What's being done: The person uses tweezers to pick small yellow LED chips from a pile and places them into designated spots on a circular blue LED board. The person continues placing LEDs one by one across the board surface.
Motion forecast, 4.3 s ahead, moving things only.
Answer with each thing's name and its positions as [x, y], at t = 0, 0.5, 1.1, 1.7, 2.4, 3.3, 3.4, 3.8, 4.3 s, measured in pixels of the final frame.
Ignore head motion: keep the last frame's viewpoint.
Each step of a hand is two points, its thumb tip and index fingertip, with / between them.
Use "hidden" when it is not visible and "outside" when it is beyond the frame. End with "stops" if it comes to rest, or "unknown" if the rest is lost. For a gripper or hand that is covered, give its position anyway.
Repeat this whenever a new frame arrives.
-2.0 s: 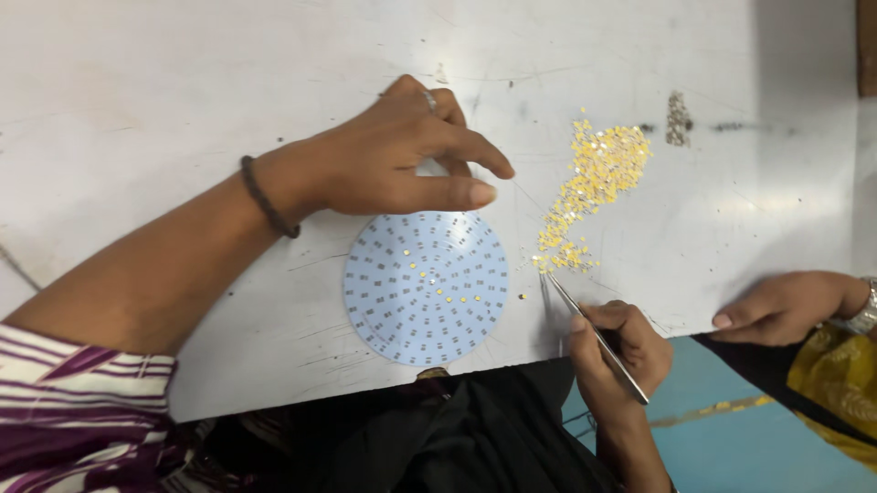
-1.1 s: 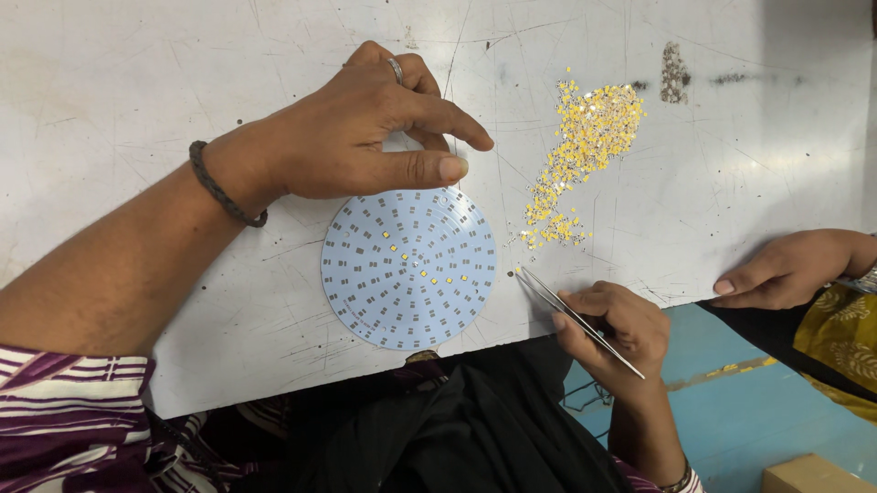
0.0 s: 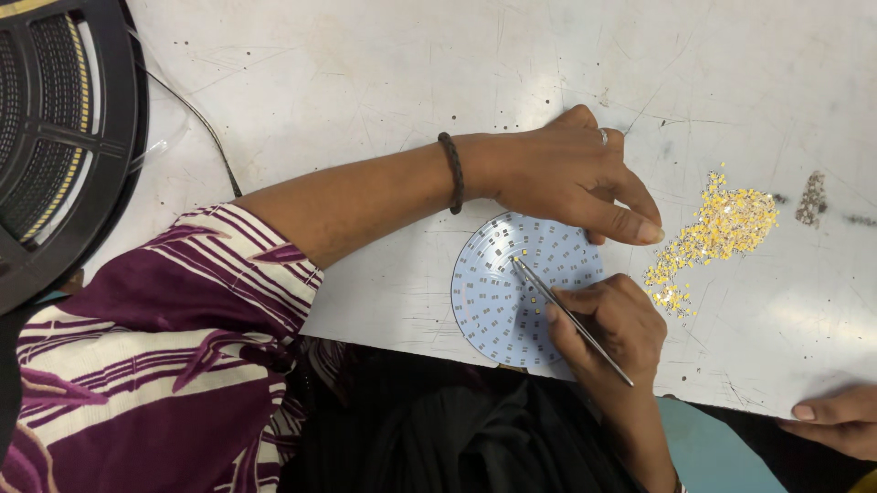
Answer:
metal tweezers: [574, 322] [590, 331] [669, 348] [660, 335] [658, 334] [551, 323] [550, 321] [596, 341] [679, 340]
yellow LED chip: hidden hidden hidden [628, 263] [623, 262] [489, 259] [488, 259] [493, 263] [501, 267]
left hand: [647, 246]/[639, 233] [640, 241]/[636, 229] [640, 252]/[644, 233] [641, 252]/[644, 233] [639, 251]/[642, 229] [677, 209]/[667, 198] [671, 211]/[665, 198] [669, 211]/[665, 200] [666, 236]/[670, 217]
right hand: [548, 306]/[563, 298] [573, 314]/[590, 310] [653, 319]/[668, 323] [639, 309]/[657, 312] [635, 311]/[652, 310] [524, 308]/[543, 301] [522, 307]/[539, 298] [573, 317]/[592, 315] [659, 314]/[673, 314]

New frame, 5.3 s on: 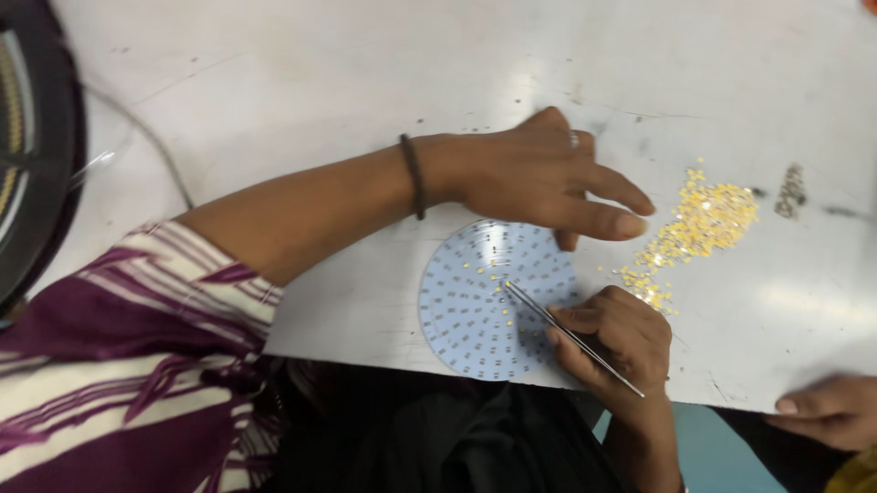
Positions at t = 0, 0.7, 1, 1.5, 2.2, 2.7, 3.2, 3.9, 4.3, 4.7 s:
metal tweezers: [575, 340] [548, 332] [636, 351] [640, 340] [574, 332] [600, 319] [538, 317] [637, 339] [657, 360] [657, 368]
yellow LED chip: [506, 282] [476, 282] stops
yellow LED chip: hidden hidden hidden [594, 273] [492, 295] [506, 285] [463, 270] [460, 277] stops
left hand: [640, 238]/[640, 211] [637, 234]/[636, 211] [619, 234]/[629, 209] [619, 245]/[631, 212] [632, 225]/[635, 213] [629, 223]/[634, 216] [625, 222]/[630, 217] [621, 229]/[627, 211] [609, 239]/[624, 210] [610, 239]/[621, 210]
right hand: [547, 326]/[567, 317] [517, 321]/[535, 311] [605, 322]/[626, 326] [615, 318]/[636, 319] [543, 334]/[554, 316] [561, 324]/[570, 302] [511, 310]/[526, 300] [599, 317]/[615, 313] [639, 337]/[651, 341] [639, 338]/[653, 342]

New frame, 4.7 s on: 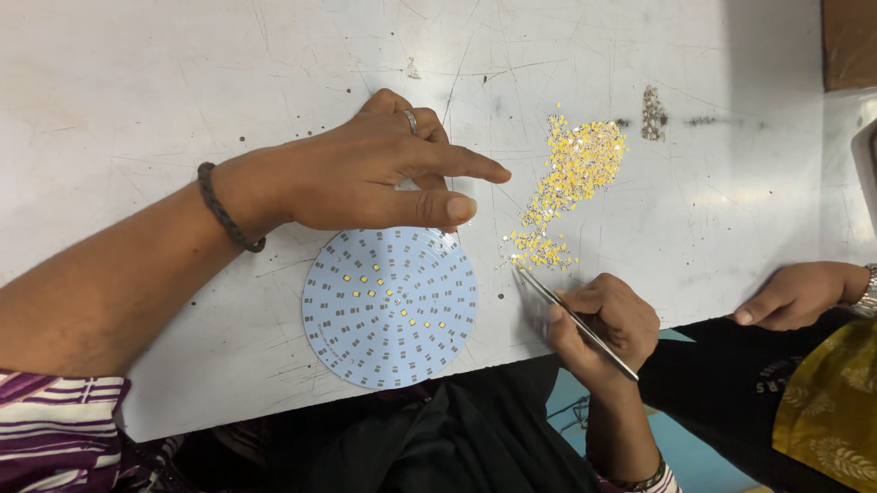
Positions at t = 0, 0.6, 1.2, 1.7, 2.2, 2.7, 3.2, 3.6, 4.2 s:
metal tweezers: [577, 323] [564, 320] [549, 318] [548, 321] [547, 315] [436, 321] [426, 326] [553, 318] [547, 308]
yellow LED chip: hidden hidden [482, 268] [482, 270] [480, 266] [351, 267] stops
right hand: [554, 299]/[569, 298] [532, 300]/[549, 303] [520, 303]/[540, 301] [518, 309]/[536, 299] [521, 302]/[535, 297] [406, 305]/[424, 306] [399, 309]/[418, 306] [525, 291]/[540, 296] [522, 288]/[538, 289]

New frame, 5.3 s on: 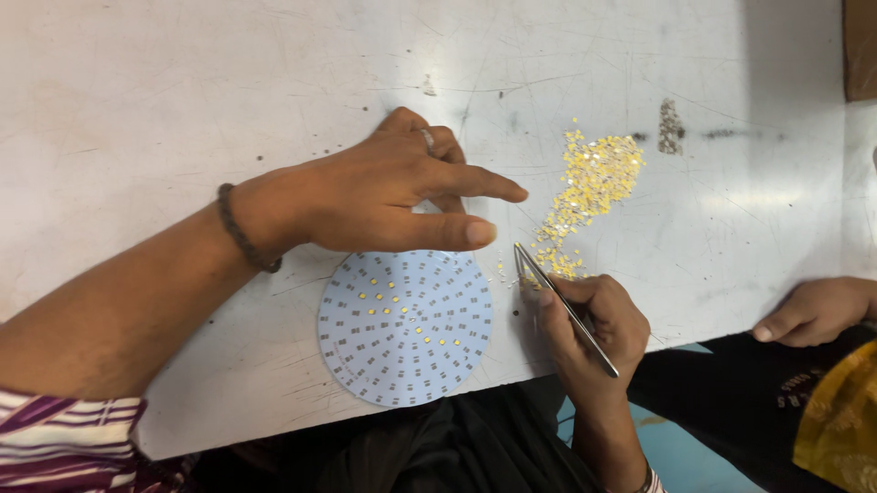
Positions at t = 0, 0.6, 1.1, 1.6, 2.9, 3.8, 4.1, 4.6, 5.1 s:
metal tweezers: [567, 311] [450, 338] [441, 341] [581, 319] [446, 345] [545, 335] [565, 337] [555, 332] [555, 327]
yellow LED chip: [518, 246] [379, 274] [372, 281] [371, 288] stops
yellow LED chip: hidden hidden hidden [538, 251] [372, 285] [368, 276] stops
left hand: [485, 241]/[512, 198] [493, 234]/[514, 190] [486, 231]/[507, 190] [486, 236]/[511, 193] [498, 216]/[508, 186] [484, 217]/[504, 186] [488, 222]/[504, 187] stops
right hand: [544, 290]/[555, 289] [424, 316]/[438, 313] [417, 323]/[434, 319] [565, 293]/[576, 296] [417, 323]/[437, 320] [516, 310]/[529, 311] [541, 314]/[560, 318] [529, 310]/[547, 309] [530, 306]/[547, 306]

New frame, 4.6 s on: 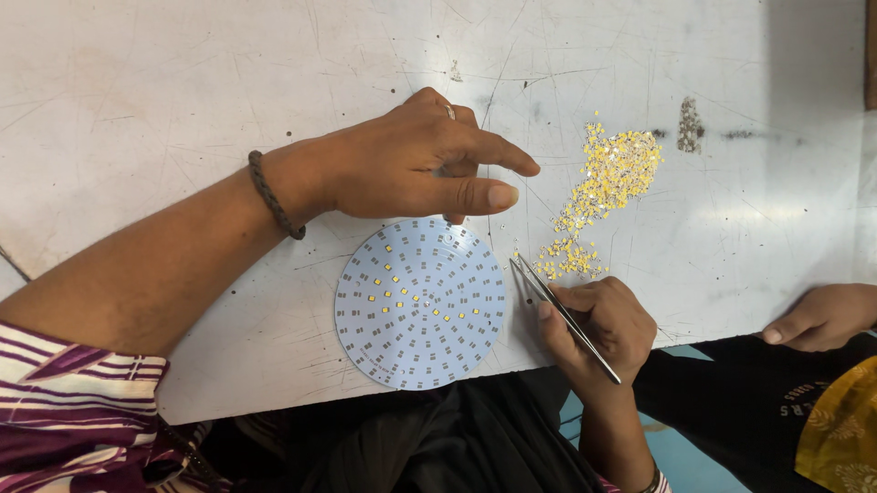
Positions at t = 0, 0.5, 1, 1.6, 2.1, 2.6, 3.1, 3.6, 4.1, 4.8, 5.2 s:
metal tweezers: [567, 319] [567, 315] [465, 318] [480, 320] [600, 339] [590, 341] [516, 332] [440, 297] [550, 330] [580, 330] [568, 325]
yellow LED chip: [514, 255] [516, 253] [373, 264] stops
yellow LED chip: hidden hidden hidden hidden hidden [539, 276] [445, 270] [362, 238] [368, 238] [376, 239] [376, 239]
left hand: [511, 202]/[525, 169] [509, 200]/[523, 168] [528, 194]/[531, 174] [521, 194]/[527, 172] [511, 200]/[528, 170] [504, 198]/[523, 171] [506, 199]/[521, 172] [518, 200]/[523, 180] [503, 201]/[521, 176] [500, 207]/[519, 179] [499, 208]/[520, 180]
right hand: [542, 297]/[560, 296] [544, 293]/[561, 294] [440, 302]/[460, 303] [455, 305]/[469, 294] [583, 316]/[591, 320] [562, 318]/[582, 323] [495, 312]/[509, 311] [415, 282]/[431, 278] [525, 301]/[535, 300] [557, 305]/[566, 307] [547, 301]/[559, 301]

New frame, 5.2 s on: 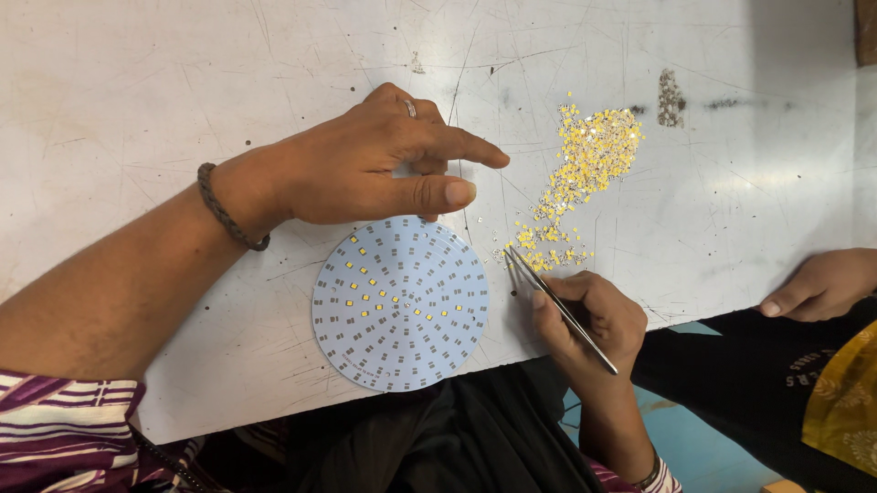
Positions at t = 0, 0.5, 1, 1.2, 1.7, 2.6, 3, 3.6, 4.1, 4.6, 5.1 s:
metal tweezers: [563, 311] [561, 307] [449, 309] [419, 299] [421, 297] [567, 294] [565, 294] [566, 289] [566, 287] [483, 313] [413, 302]
yellow LED chip: [508, 249] [505, 247] [352, 271] [317, 260] [324, 259] [341, 256] [341, 256] [341, 256] [341, 256] hidden hidden
yellow LED chip: hidden hidden hidden hidden hidden hidden hidden [513, 231] [512, 227] [403, 274] [330, 260]
right hand: [540, 289]/[552, 287] [537, 288]/[551, 285] [421, 301]/[434, 289] [390, 289]/[403, 279] [398, 290]/[413, 279] [542, 275]/[554, 268] [540, 277]/[555, 269] [543, 275]/[556, 264] [542, 272]/[554, 263] [460, 302]/[472, 295] [383, 295]/[391, 280]

